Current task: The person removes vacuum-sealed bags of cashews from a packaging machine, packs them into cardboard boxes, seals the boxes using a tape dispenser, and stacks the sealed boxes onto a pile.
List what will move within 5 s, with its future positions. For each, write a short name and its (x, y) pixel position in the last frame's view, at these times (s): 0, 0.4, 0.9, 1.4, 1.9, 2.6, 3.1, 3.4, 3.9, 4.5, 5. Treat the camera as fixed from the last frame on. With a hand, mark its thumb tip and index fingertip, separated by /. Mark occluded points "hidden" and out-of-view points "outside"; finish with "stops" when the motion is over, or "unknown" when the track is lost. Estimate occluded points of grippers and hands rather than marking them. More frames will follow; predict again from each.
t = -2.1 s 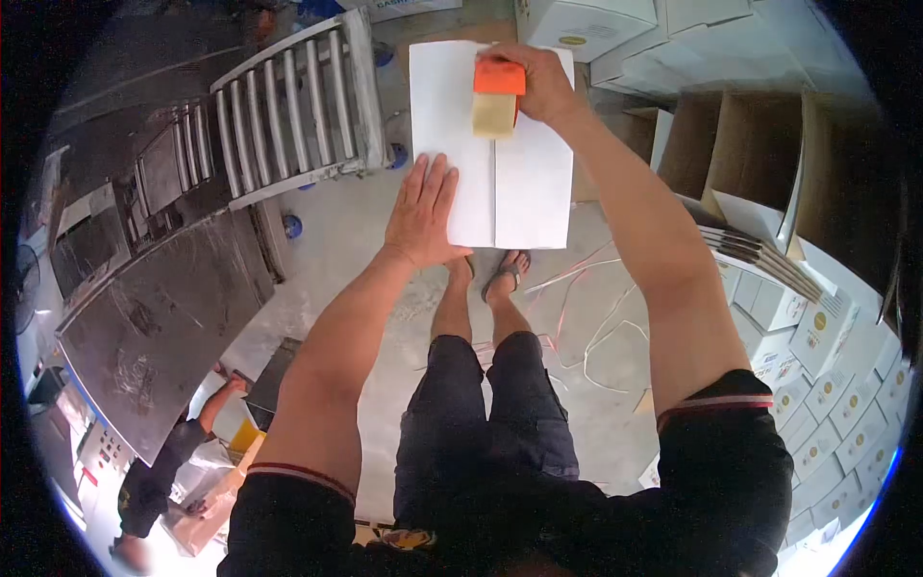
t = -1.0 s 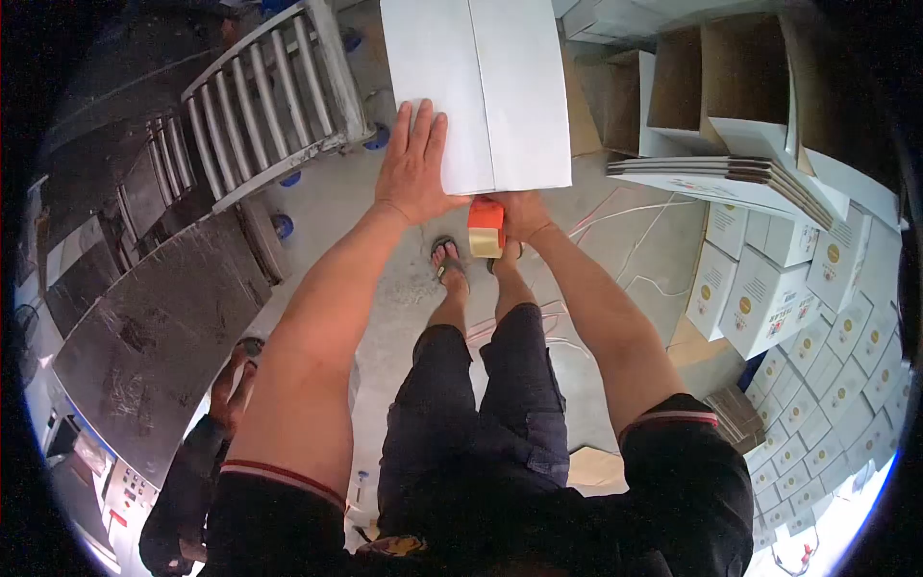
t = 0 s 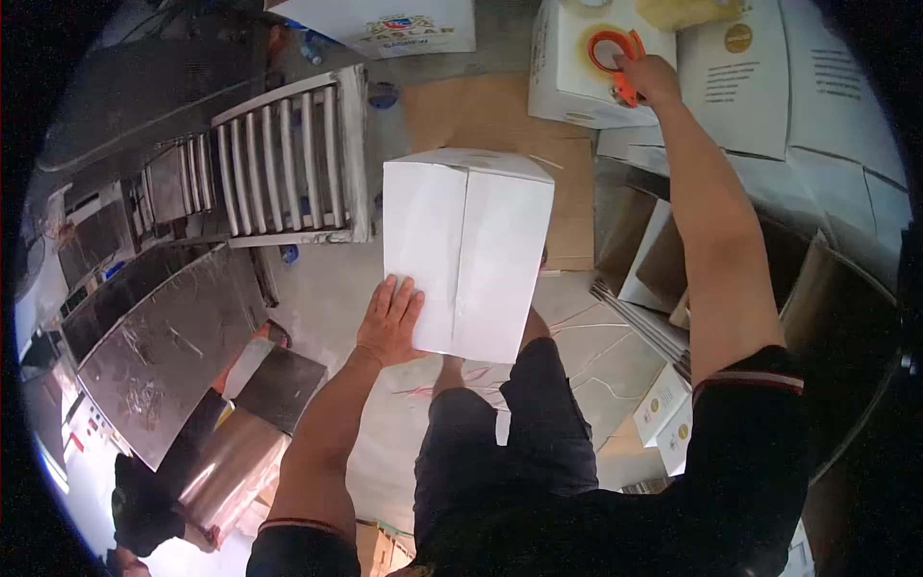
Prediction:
white cardboard box: (464, 255) (471, 252) (454, 274) (474, 293) (492, 283) (486, 275) (496, 280) (495, 274) (504, 198) (498, 182) (498, 182)
left hand: (428, 347)/(418, 294) (429, 336)/(408, 278) (286, 412)/(297, 364) (360, 338)/(385, 316) (422, 301)/(421, 298) (396, 296)/(363, 284) (471, 203)/(450, 194) (447, 175)/(430, 170) (408, 166)/(377, 131) (389, 415)/(389, 406) (280, 405)/(282, 386)
right hand: (615, 54)/(631, 76) (580, 200)/(564, 207) (571, 397)/(539, 347) (549, 322)/(533, 305) (547, 293)/(565, 283) (588, 338)/(632, 330) (515, 376)/(518, 363) (541, 382)/(542, 369) (562, 292)/(565, 280) (564, 340)/(565, 330) (556, 411)/(553, 402)

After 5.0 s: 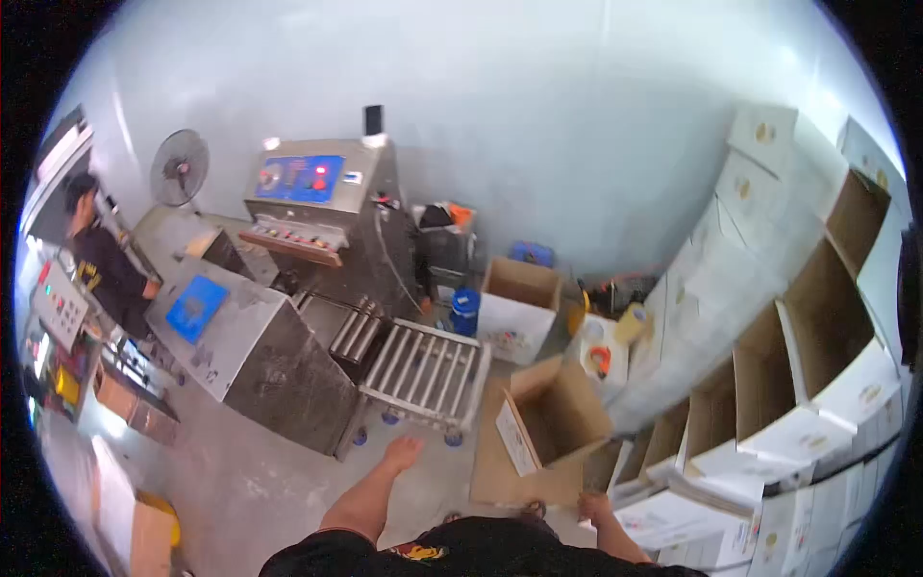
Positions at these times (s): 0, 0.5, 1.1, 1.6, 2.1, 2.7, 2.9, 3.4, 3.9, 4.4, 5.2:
left hand: (420, 446)/(416, 446) (389, 526)/(387, 529) (409, 510)/(404, 511) (341, 489)/(343, 493) (315, 513)/(315, 512) (241, 374)/(220, 360) (238, 352)/(217, 338) (262, 366)/(252, 355) (307, 430)/(308, 430) (200, 333)/(241, 322) (224, 304)/(269, 296)
right hand: (581, 495)/(578, 495) (591, 453)/(589, 457) (586, 435)/(587, 440) (538, 456)/(539, 464) (501, 439)/(500, 447) (468, 372)/(469, 378) (452, 334)/(451, 343) (399, 358)/(404, 364) (351, 361)/(359, 367) (259, 291)/(258, 315) (297, 227)/(277, 263)

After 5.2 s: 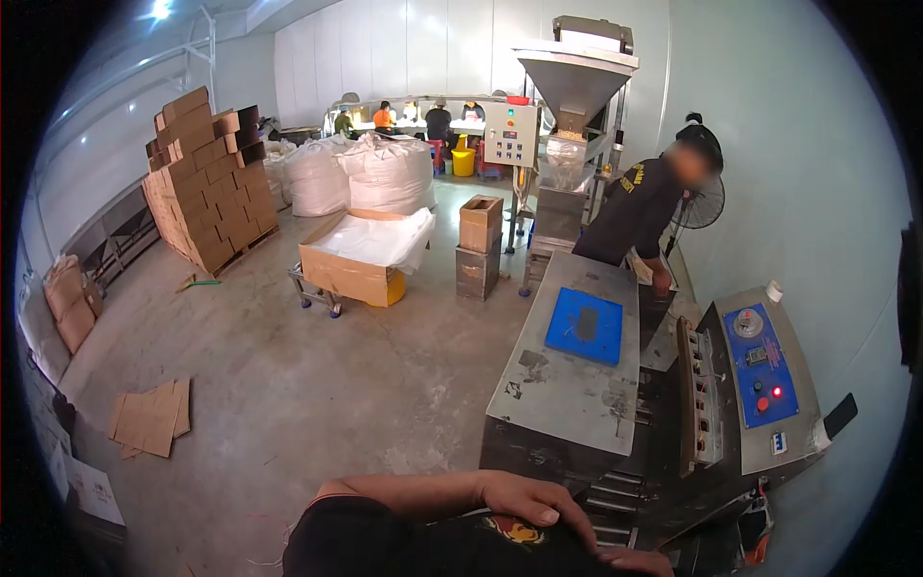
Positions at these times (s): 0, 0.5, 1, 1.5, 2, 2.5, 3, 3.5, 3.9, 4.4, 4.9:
steel vacuum chamber cover with blue panel: (571, 372) (571, 372) (571, 372) (571, 372) (571, 372) (571, 372) (571, 372) (575, 370) (577, 368) (611, 383) (652, 392)
left hand: (556, 523)/(591, 547) (580, 533)/(594, 552) (595, 536)/(603, 545) (502, 531)/(505, 525) (461, 492)/(456, 494) (466, 473)/(460, 476) (458, 365)/(454, 348) (526, 403)/(548, 385) (534, 402)/(553, 387) (582, 416)/(596, 403) (649, 426)/(656, 421)
right hand: outside/(629, 564) outside/(633, 567) outside/(639, 563) (598, 565)/(589, 561) outside outside (569, 508)/(581, 508) (568, 421)/(587, 409) (575, 423)/(593, 409) (625, 431)/(640, 418) (659, 433)/(670, 427)

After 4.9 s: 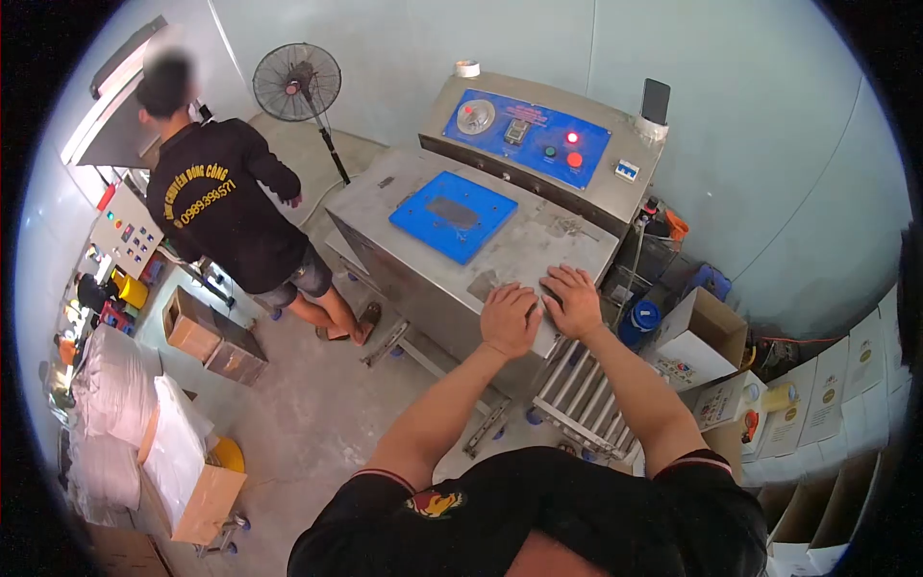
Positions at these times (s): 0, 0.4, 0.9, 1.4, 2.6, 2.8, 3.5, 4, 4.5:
steel vacuum chamber cover with blue panel: (469, 260) (477, 255) (489, 254) stops
left hand: (538, 310)/(535, 298) (560, 291)/(554, 276) (425, 452)/(418, 440) (426, 504)/(424, 498) (511, 492)/(508, 488) (509, 497)/(506, 495) (484, 455)/(486, 455) (507, 492)/(506, 484) (621, 519)/(623, 513)
right hand: (548, 299)/(547, 281) (561, 277)/(562, 260) (602, 443)/(610, 432) (591, 423)/(590, 426) (642, 422)/(639, 415) (636, 434)/(633, 435) (627, 511)/(627, 509) (641, 565)/(634, 567) outside

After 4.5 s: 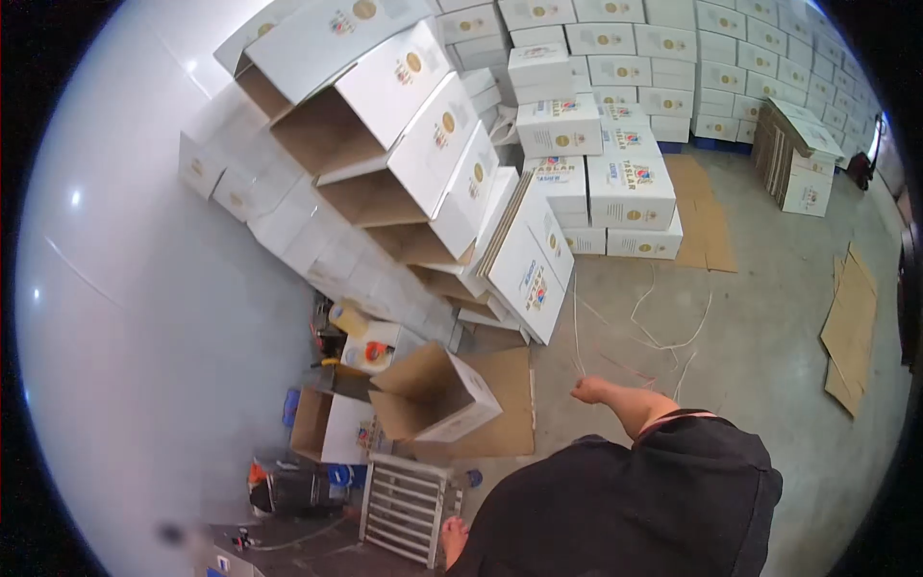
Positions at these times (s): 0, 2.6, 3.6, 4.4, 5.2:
left hand: (455, 522)/(452, 517) outside outside stops

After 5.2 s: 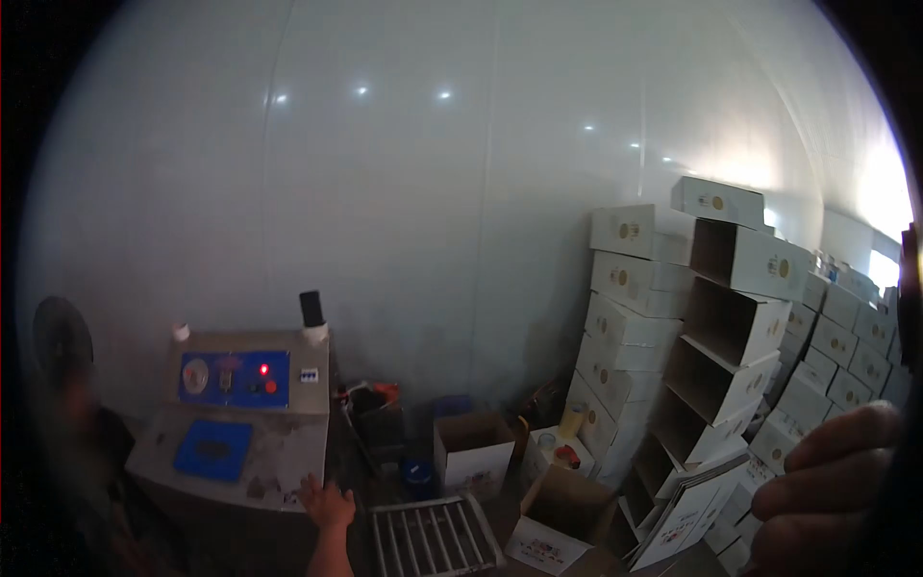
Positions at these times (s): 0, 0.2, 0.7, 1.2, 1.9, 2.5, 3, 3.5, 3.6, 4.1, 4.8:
steel vacuum chamber cover with blue panel: (231, 469) (231, 469) (231, 469) (231, 469) (272, 499) (247, 510) (247, 532) (245, 543) (237, 543) (217, 522) (219, 532)
left hand: (348, 493)/(332, 488) (348, 493)/(331, 488) (349, 496)/(333, 487) (349, 494)/(331, 478) (335, 505)/(314, 496) (334, 456)/(321, 458) (333, 477)/(320, 479) (335, 504)/(323, 508) (334, 507)/(321, 511) (315, 505)/(304, 496) (259, 494)/(248, 487)

